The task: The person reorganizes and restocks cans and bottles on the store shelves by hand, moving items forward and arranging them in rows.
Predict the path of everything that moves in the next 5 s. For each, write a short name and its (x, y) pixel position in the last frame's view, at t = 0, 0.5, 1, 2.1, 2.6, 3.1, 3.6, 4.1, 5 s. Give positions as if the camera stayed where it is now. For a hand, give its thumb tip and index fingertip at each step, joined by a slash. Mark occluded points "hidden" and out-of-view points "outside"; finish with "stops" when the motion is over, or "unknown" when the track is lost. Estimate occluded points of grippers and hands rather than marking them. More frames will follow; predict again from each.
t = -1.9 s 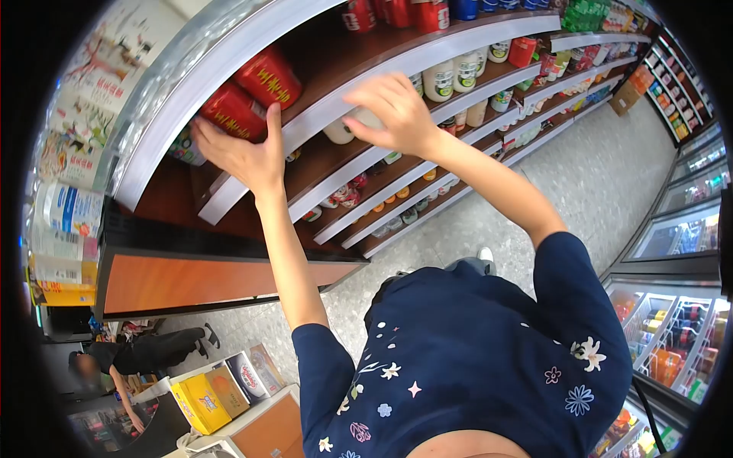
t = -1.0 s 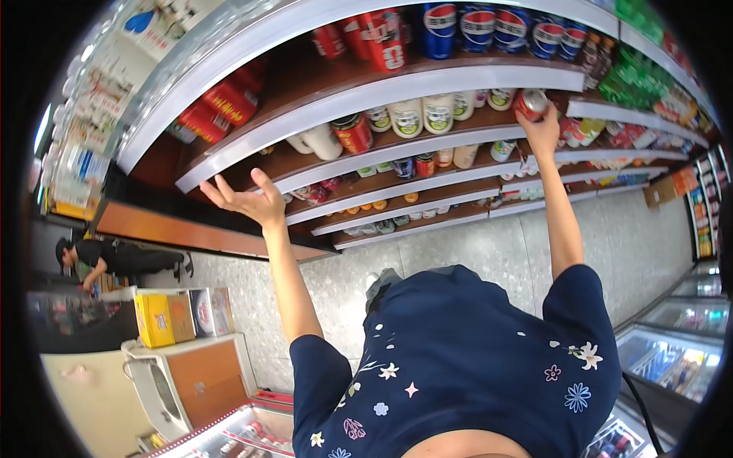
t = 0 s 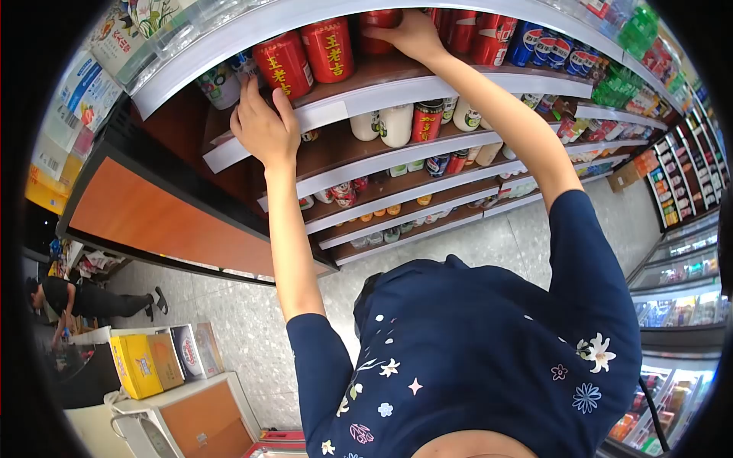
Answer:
red can with black top band: (427, 121) (427, 121) (427, 121) (426, 118) (428, 123) (445, 177) (407, 203) (412, 155) (389, 220)
red herbal tea can: hidden hidden hidden hidden hidden (431, 117) (421, 103) (444, 128) (463, 112)
left hand: (280, 88)/(253, 76) (280, 88)/(258, 80) (282, 87)/(257, 81) (448, 126)/(418, 115) (456, 133)/(445, 134) (471, 184)/(433, 188) (397, 202)/(401, 185) (402, 145)/(405, 135) (368, 238)/(410, 174)
right hand: (360, 30)/(374, 15) (343, 18)/(357, 2) (338, 21)/(349, 3) (535, 214)/(529, 204) (545, 222)/(538, 212) (479, 147)/(469, 129) (413, 111)/(411, 85) (458, 138)/(445, 104) (458, 125)/(449, 65)

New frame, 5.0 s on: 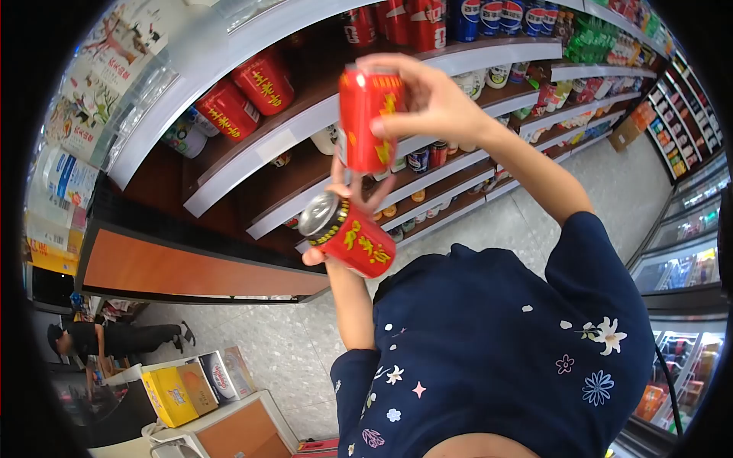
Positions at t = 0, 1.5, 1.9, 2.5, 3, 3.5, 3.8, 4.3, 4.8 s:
red can with black top band: (349, 235) (331, 237) (325, 250) (325, 256) (344, 253) (366, 215) (376, 184) (365, 236) (318, 252)
red herbal tea can: (371, 118) (264, 83) (304, 60) (304, 56) (300, 51) (296, 46) stops
left hand: (313, 262)/(345, 192) (312, 248)/(329, 204) (309, 259)/(325, 214) (309, 263)/(326, 218) (323, 257)/(339, 212) (338, 214)/(348, 171) (341, 173)/(359, 137) (329, 224)/(353, 182) (293, 240)/(324, 203)
right hand: (377, 131)/(360, 70) (262, 106)/(278, 54) (289, 74)/(311, 38) (284, 69)/(306, 27) (253, 108)/(284, 54) (301, 97)/(313, 56) (364, 64)/(363, 54) (351, 40)/(356, 36) (348, 21)/(363, 14)

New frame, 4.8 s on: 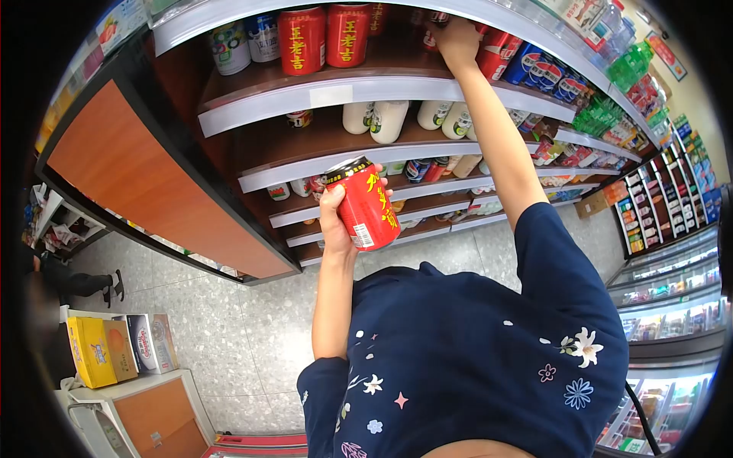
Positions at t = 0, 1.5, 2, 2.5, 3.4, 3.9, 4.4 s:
red can with black top band: (363, 205) (451, 132) (424, 38) (394, 29) hidden hidden hidden
left hand: (334, 186)/(370, 164) (448, 103)/(452, 84) (396, 120)/(387, 109) (359, 154)/(353, 147) (368, 172)/(363, 167) (418, 181)/(413, 177) (475, 137)/(468, 125)
right hand: (430, 24)/(444, 25) (464, 160)/(444, 119) (416, 50)/(442, 32) (390, 29)/(412, 19) (384, 15)/(397, 7) (404, 49)/(408, 38) (515, 163)/(510, 154)

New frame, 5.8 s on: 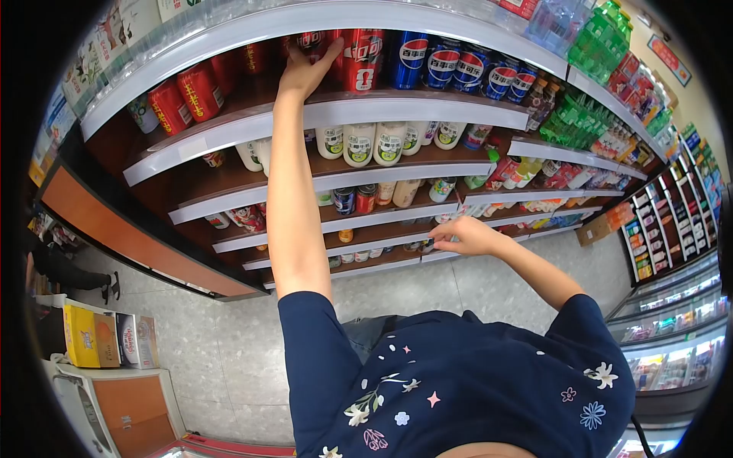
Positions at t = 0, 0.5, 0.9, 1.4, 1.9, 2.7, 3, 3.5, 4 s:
red Coca-Cola can: (309, 45) (313, 60) stops
white coconut milk bottle: (266, 156) (266, 156) (266, 156) (266, 156) (273, 156) (266, 144) (262, 139) (263, 160) (263, 160)
left hand: (344, 45)/(292, 41) (332, 140)/(325, 128) (263, 185)/(252, 173) (262, 175)/(261, 171) (281, 172)/(234, 147) (284, 157)/(237, 140) (278, 155)/(233, 135) (291, 149)/(280, 130) (304, 126)/(298, 107)
right hand: (438, 247)/(433, 236) (421, 261)/(418, 254) (373, 291)/(370, 284) (342, 318)/(343, 311) (324, 283)/(324, 277) (323, 308)/(321, 307) (323, 299)/(321, 297) (324, 308)/(322, 306) (329, 315)/(327, 314)

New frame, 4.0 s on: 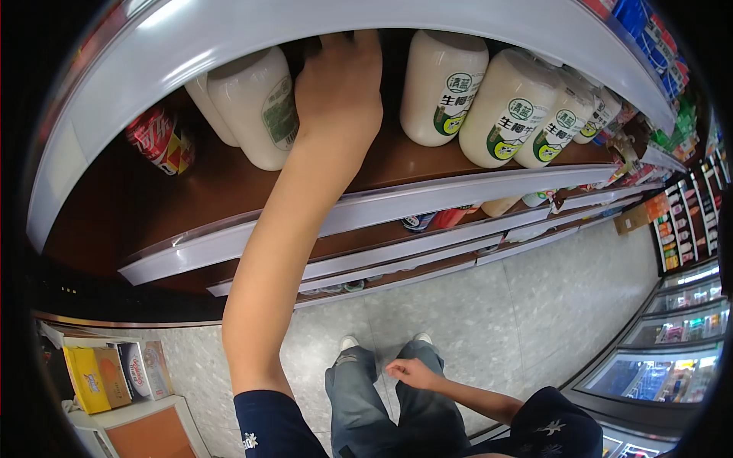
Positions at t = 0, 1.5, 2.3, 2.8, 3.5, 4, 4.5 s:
red herbal tea can: hidden (355, 123) (280, 423) (251, 436) outside outside hidden
left hand: (364, 71)/(352, 28) (380, 140)/(345, 72) (233, 394)/(280, 377) (198, 413)/(243, 384) outside/(265, 441) outside/(275, 442) unknown
right hand: (390, 372)/(387, 369) (387, 386)/(383, 383) (361, 74)/(365, 64) (367, 41)/(370, 35) (344, 45)/(346, 28) (447, 382)/(466, 63) unknown

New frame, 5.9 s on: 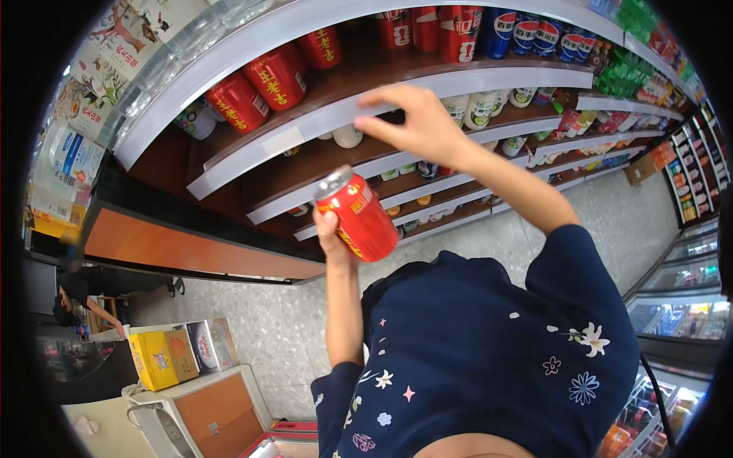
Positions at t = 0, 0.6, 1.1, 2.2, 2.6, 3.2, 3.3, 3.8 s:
red herbal tea can: (356, 214) (360, 69) (321, 62) stops
left hand: (331, 213)/(347, 168) (337, 90)/(285, 71) (311, 86)/(224, 92) (286, 99)/(192, 103) (346, 108)/(310, 77) (392, 117)/(374, 98) (401, 124)/(390, 107) (412, 111)/(413, 88)
right hand: (359, 130)/(359, 95) (363, 96)/(369, 55) (316, 74)/(333, 32) (399, 163)/(399, 144) (422, 199)/(422, 186) (475, 218)/(474, 215) (471, 226)/(471, 222) (470, 262)/(467, 256)

